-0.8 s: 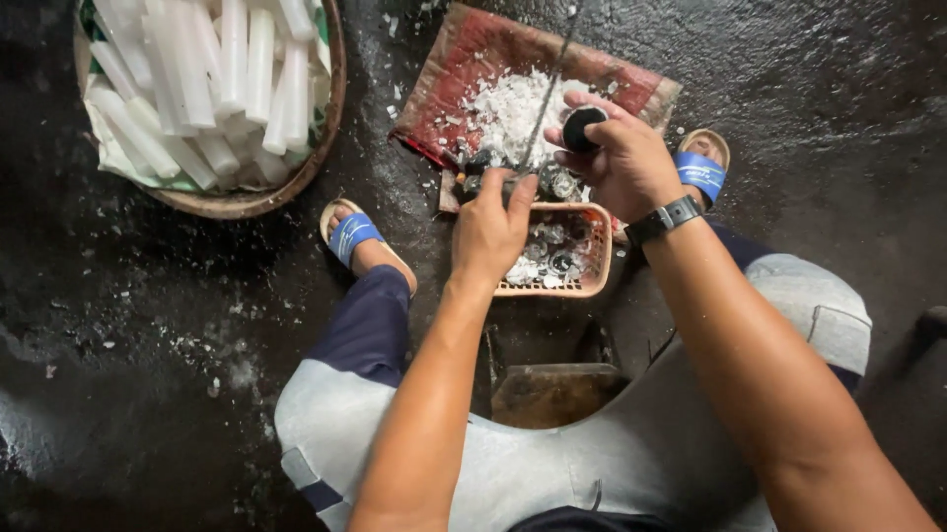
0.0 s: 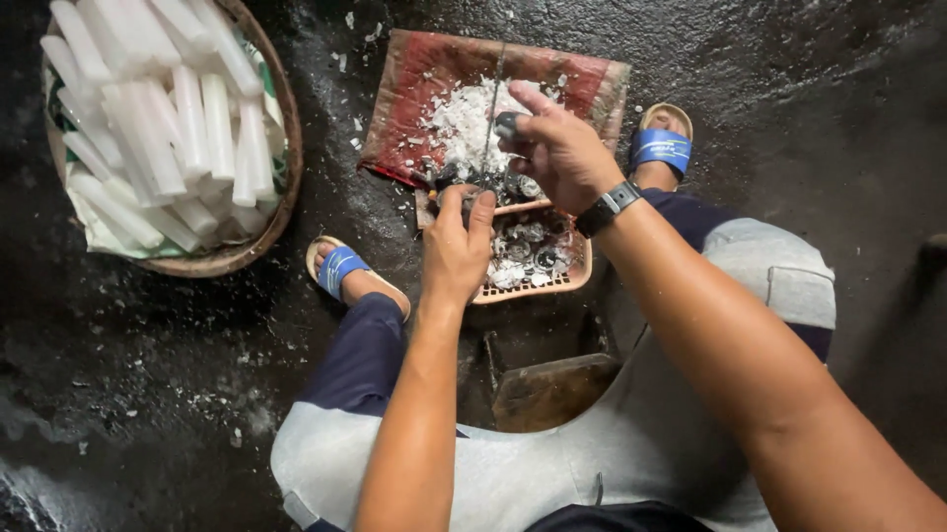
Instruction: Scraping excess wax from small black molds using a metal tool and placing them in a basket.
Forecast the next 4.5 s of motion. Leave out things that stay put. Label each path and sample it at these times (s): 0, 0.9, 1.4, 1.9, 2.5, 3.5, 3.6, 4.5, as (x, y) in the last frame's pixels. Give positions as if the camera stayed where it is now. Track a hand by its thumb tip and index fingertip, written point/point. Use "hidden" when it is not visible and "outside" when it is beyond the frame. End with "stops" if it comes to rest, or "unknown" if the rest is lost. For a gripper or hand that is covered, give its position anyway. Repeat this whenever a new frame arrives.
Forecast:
long metal knife: (490, 130) (510, 131) (503, 121) (543, 127) (532, 128) (489, 130) (476, 157) (499, 121)
small black wax-coated mold: (512, 129) (504, 115) (519, 113) (539, 113) (538, 117) (535, 112) (528, 110) (524, 109)
left hand: (487, 197)/(479, 193) (503, 200)/(490, 194) (499, 197)/(487, 192) (528, 208)/(516, 205) (525, 195)/(497, 193) (488, 189)/(476, 192) (501, 192)/(492, 191) (492, 185)/(471, 187)
right hand: (513, 122)/(513, 85) (533, 85)/(477, 99) (546, 82)/(495, 99) (582, 55)/(523, 91) (568, 58)/(524, 105) (547, 77)/(515, 84) (549, 65)/(501, 83) (509, 95)/(493, 91)

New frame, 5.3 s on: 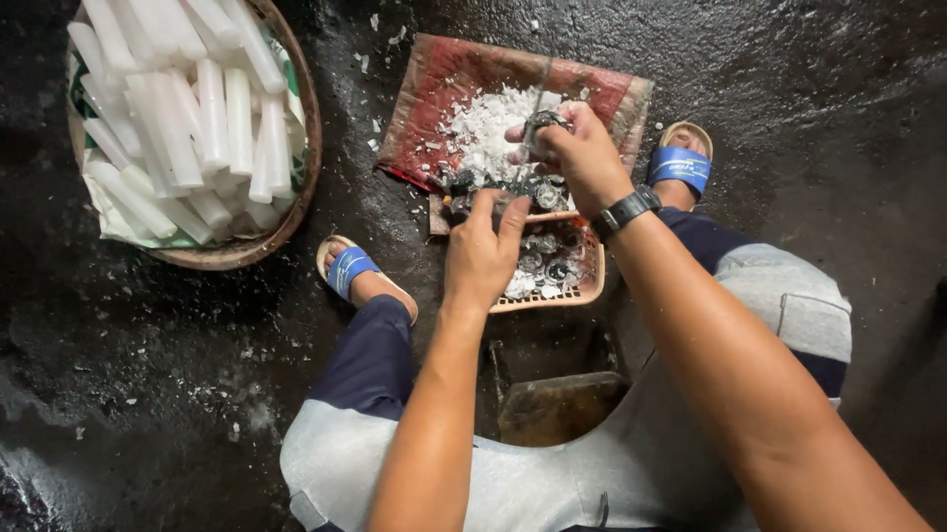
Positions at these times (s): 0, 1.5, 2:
right hand: (539, 135)/(552, 121) (562, 106)/(542, 72) (545, 122)/(537, 86)

